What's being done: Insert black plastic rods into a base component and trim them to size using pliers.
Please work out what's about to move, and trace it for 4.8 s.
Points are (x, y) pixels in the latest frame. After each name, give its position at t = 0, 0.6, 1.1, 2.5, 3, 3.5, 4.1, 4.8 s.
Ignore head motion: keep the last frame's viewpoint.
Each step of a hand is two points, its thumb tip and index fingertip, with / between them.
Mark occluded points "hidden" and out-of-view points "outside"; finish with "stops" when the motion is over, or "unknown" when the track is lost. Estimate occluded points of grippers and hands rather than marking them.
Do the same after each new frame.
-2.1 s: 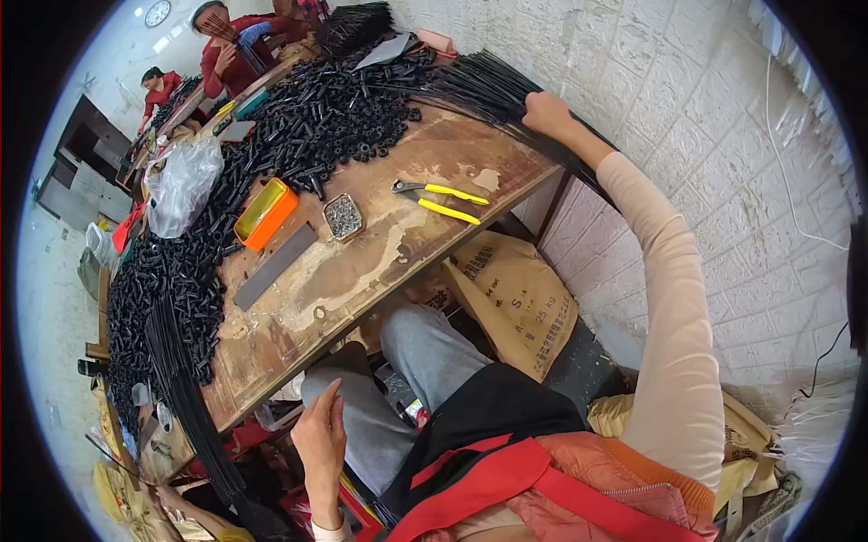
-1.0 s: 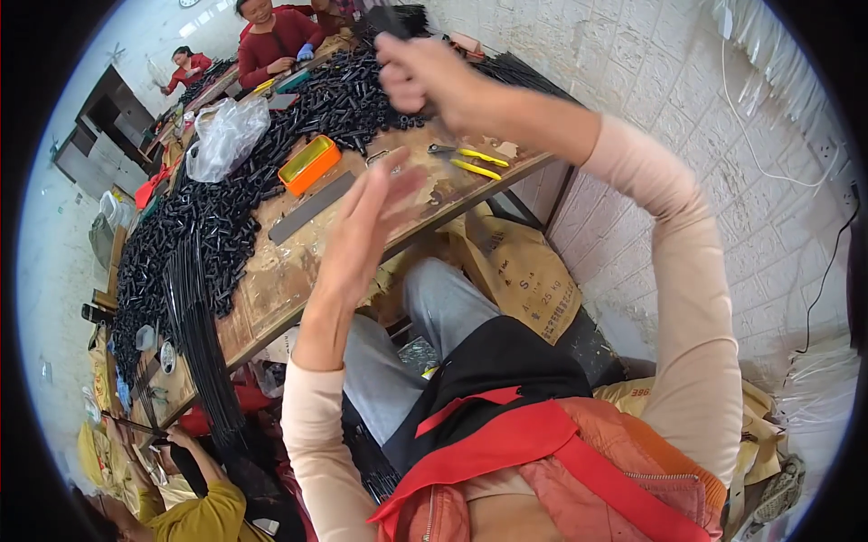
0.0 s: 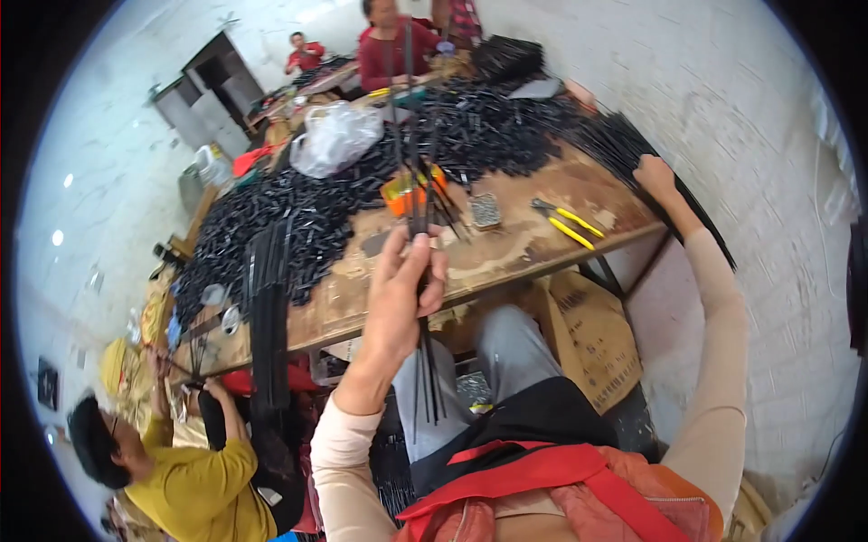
bundle of black rods: (418, 244) (403, 286) (409, 278) (395, 315) (436, 292) (416, 281) (394, 268) (380, 256)
left hand: (423, 238)/(438, 231) (407, 265)/(414, 257) (422, 278)/(435, 256) (393, 334)/(429, 324) (382, 311)/(411, 300) (378, 279)/(383, 271) (386, 283)/(381, 259) (395, 285)/(394, 263)
right hand: (639, 169)/(643, 167) (441, 206)/(450, 222) (426, 81)/(393, 104) (366, 285)/(352, 288) (426, 320)/(414, 313) (415, 308)/(408, 307) (423, 284)/(416, 274) (416, 181)/(415, 179)

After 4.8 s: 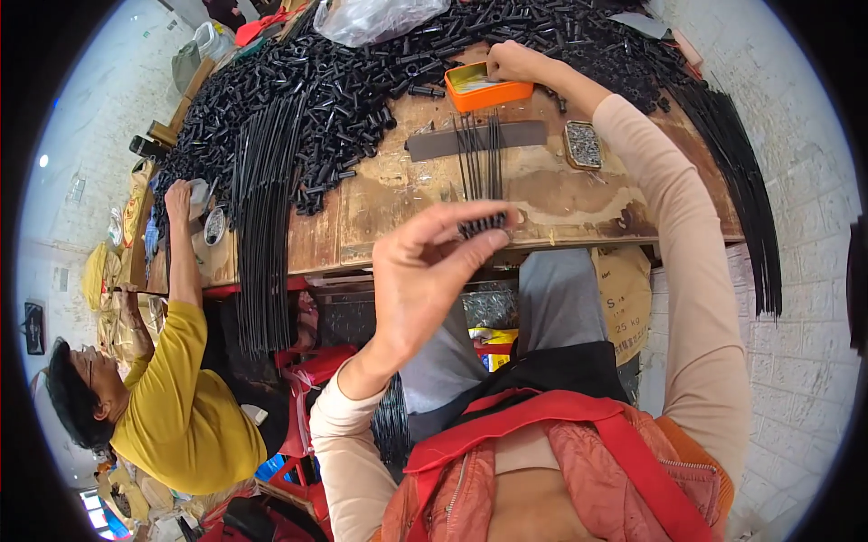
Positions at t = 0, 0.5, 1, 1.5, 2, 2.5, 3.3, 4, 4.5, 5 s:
bundle of black rods: (483, 190) (484, 246) (486, 254) (485, 255) (485, 257) (483, 255) (481, 255) (482, 254) (484, 254) (485, 214)
thin metal wire: hidden hidden hidden (510, 196) (514, 203) (529, 189) (515, 192) (508, 192) (464, 211) (442, 221)
left hand: (499, 243)/(503, 208) (487, 203)/(491, 170) (492, 215)/(492, 180) (484, 200)/(491, 176) (486, 202)/(493, 177) (484, 206)/(490, 179) (477, 210)/(481, 175) (468, 209)/(473, 172) (484, 224)/(485, 181) (501, 261)/(506, 207)
right hand: (495, 75)/(493, 73) (528, 289)/(529, 283) (521, 286)/(513, 277) (558, 216)/(509, 194) (551, 206)/(524, 191) (589, 201)/(567, 179) (583, 200)/(553, 184) (572, 199)/(541, 182) (568, 169)/(534, 146) (531, 124)/(526, 116)

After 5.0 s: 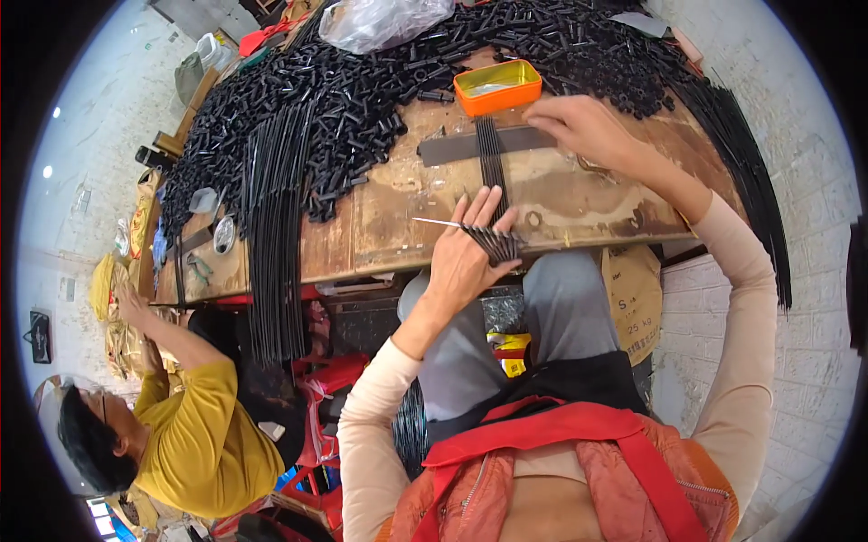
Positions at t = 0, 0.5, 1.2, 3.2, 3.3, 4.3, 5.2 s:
bundle of black rods: (498, 217) (505, 227) (504, 224) (500, 209) (499, 211) (504, 263) (507, 264)
thin metal wire: (454, 225) (531, 322) (498, 299) (504, 264) (503, 261) (495, 414) (505, 399)
left hand: (514, 264)/(518, 209) (491, 242)/(530, 206) (491, 238)/(528, 205) (521, 264)/(531, 206) (521, 263)/(530, 205) (501, 252)/(530, 218) (503, 253)/(534, 216)
right hand: (540, 124)/(534, 117) (508, 82)/(505, 81) (526, 130)/(510, 121) (508, 80)/(506, 79) (506, 79)/(504, 78) (517, 127)/(499, 122) (518, 122)/(513, 118)

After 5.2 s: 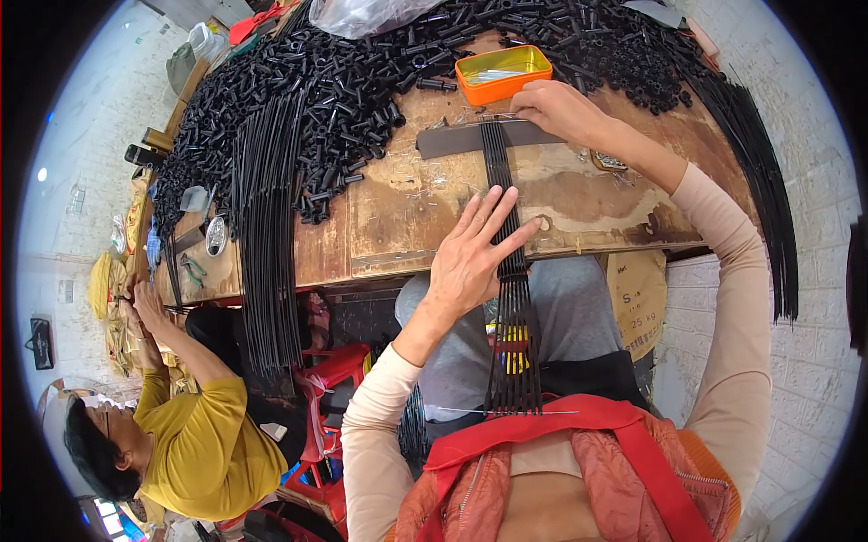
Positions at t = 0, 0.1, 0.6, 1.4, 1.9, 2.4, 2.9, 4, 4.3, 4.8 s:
bundle of black rods: (513, 271) (511, 271) (511, 271) (516, 267) (530, 241) (504, 229) (506, 234) (551, 240) (541, 345) (525, 301)
thin metal wire: (509, 412) (508, 412) (507, 412) (510, 405) (564, 334) (529, 267) (480, 187) hidden hidden hidden
left hand: (508, 258)/(543, 221) (501, 256)/(543, 220) (501, 256)/(542, 220) (509, 260)/(543, 219) (519, 267)/(552, 222) (473, 274)/(489, 209) (521, 164)/(521, 152) (524, 306)/(536, 265) (561, 299)/(557, 260) (540, 374)/(541, 359)
right hand: (525, 115)/(520, 110) (527, 114)/(521, 110) (523, 116)/(515, 109) (520, 112)/(512, 103) (549, 113)/(546, 110) (575, 196)/(549, 164) (506, 270)/(489, 263) (565, 248)/(565, 220) (610, 115)/(556, 196) (533, 314)/(524, 335)

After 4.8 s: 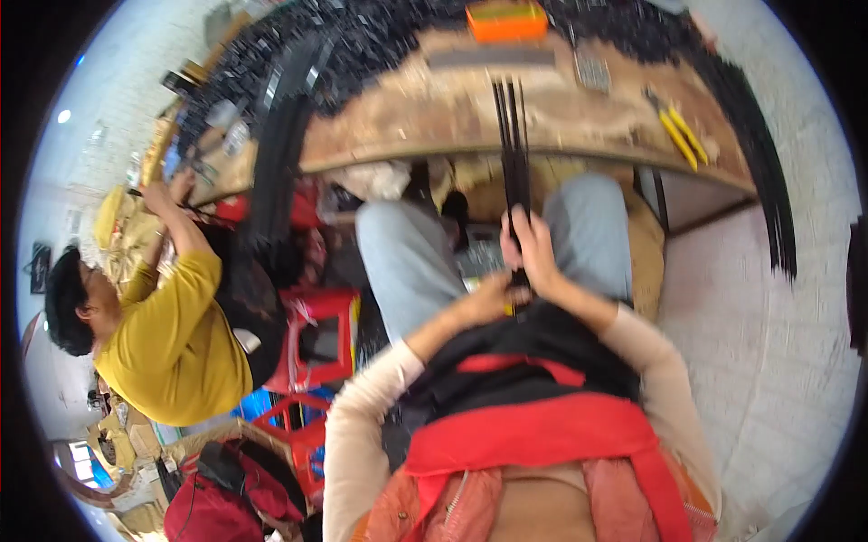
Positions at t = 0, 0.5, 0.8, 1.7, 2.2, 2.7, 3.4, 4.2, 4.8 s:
bundle of black rods: (518, 203) (539, 179) (523, 181) (516, 183) (540, 296) (529, 330) (529, 342) (531, 332) (532, 331)
thin metal wire: hidden hidden hidden hidden hidden (502, 216) (511, 219) (519, 207) (516, 206)
thin metal wire: hidden hidden hidden hidden hidden (498, 207) (508, 209) (517, 198) (514, 197)
black plastic cap piece: hidden hidden hidden hidden hidden (426, 181) (447, 189) (476, 196) (484, 199)
black plastic runner sleeve: hidden hidden hidden (400, 86) (400, 135) (401, 204) (418, 207) (439, 213) (442, 210)
left hand: (530, 292)/(532, 280) (452, 115)/(453, 120) (422, 38)/(409, 35) (420, 96)/(406, 89) (622, 260)/(638, 244) (422, 182)/(436, 178) (448, 191)/(449, 189) (473, 199)/(482, 191) (478, 202)/(483, 197)
right hand: (524, 203)/(515, 229) (526, 174)/(525, 179) (509, 184)/(510, 190) (499, 181)/(504, 189) (503, 216)/(489, 225) (498, 262)/(491, 261) (509, 264)/(501, 264) (510, 254)/(503, 254) (509, 253)/(502, 253)

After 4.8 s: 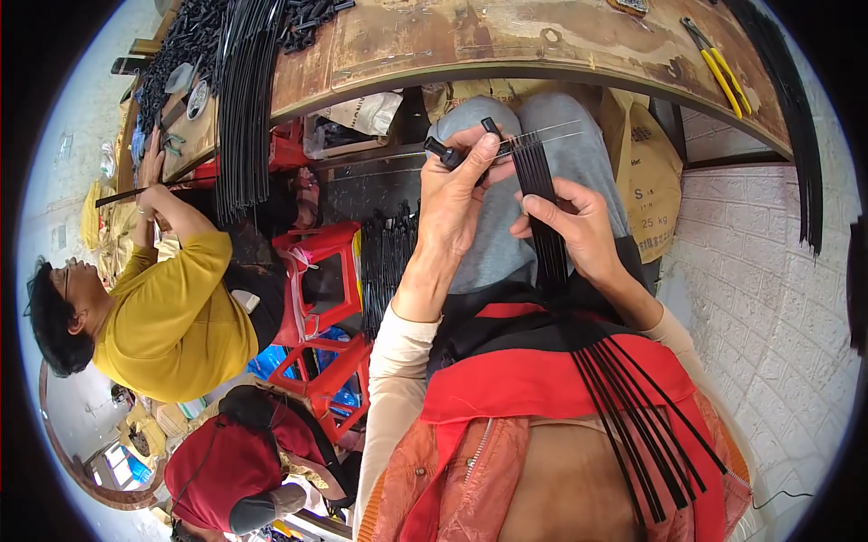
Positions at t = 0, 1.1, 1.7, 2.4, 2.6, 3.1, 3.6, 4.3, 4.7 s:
thin metal wire: (534, 144) (521, 147) (507, 150) (510, 148) (516, 148) (510, 153) (518, 153) stops
thin metal wire: (532, 133) (519, 135) (504, 139) (508, 138) (514, 137) (507, 141) (515, 143) stops
black plastic cap piece: (495, 135) (482, 141) (474, 141) (481, 138) (485, 139) (480, 143) (488, 152) stops
black plastic runner sleeve: (443, 152) (430, 183) (431, 185) (439, 182) (444, 181) (446, 187) (466, 112) stops
left hand: (489, 141)/(493, 133) (477, 163)/(478, 143) (473, 166)/(475, 144) (485, 162)/(483, 139) (480, 165)/(488, 146) (477, 169)/(502, 161) (488, 123)/(524, 120) (469, 123)/(463, 107) (482, 124)/(464, 106)
right hand: (529, 201)/(519, 198) (514, 205)/(506, 199) (512, 190)/(500, 188) (514, 189)/(505, 188) (516, 191)/(507, 189) (515, 196)/(497, 185) (515, 200)/(494, 182) (514, 194)/(494, 169) (515, 194)/(493, 168)

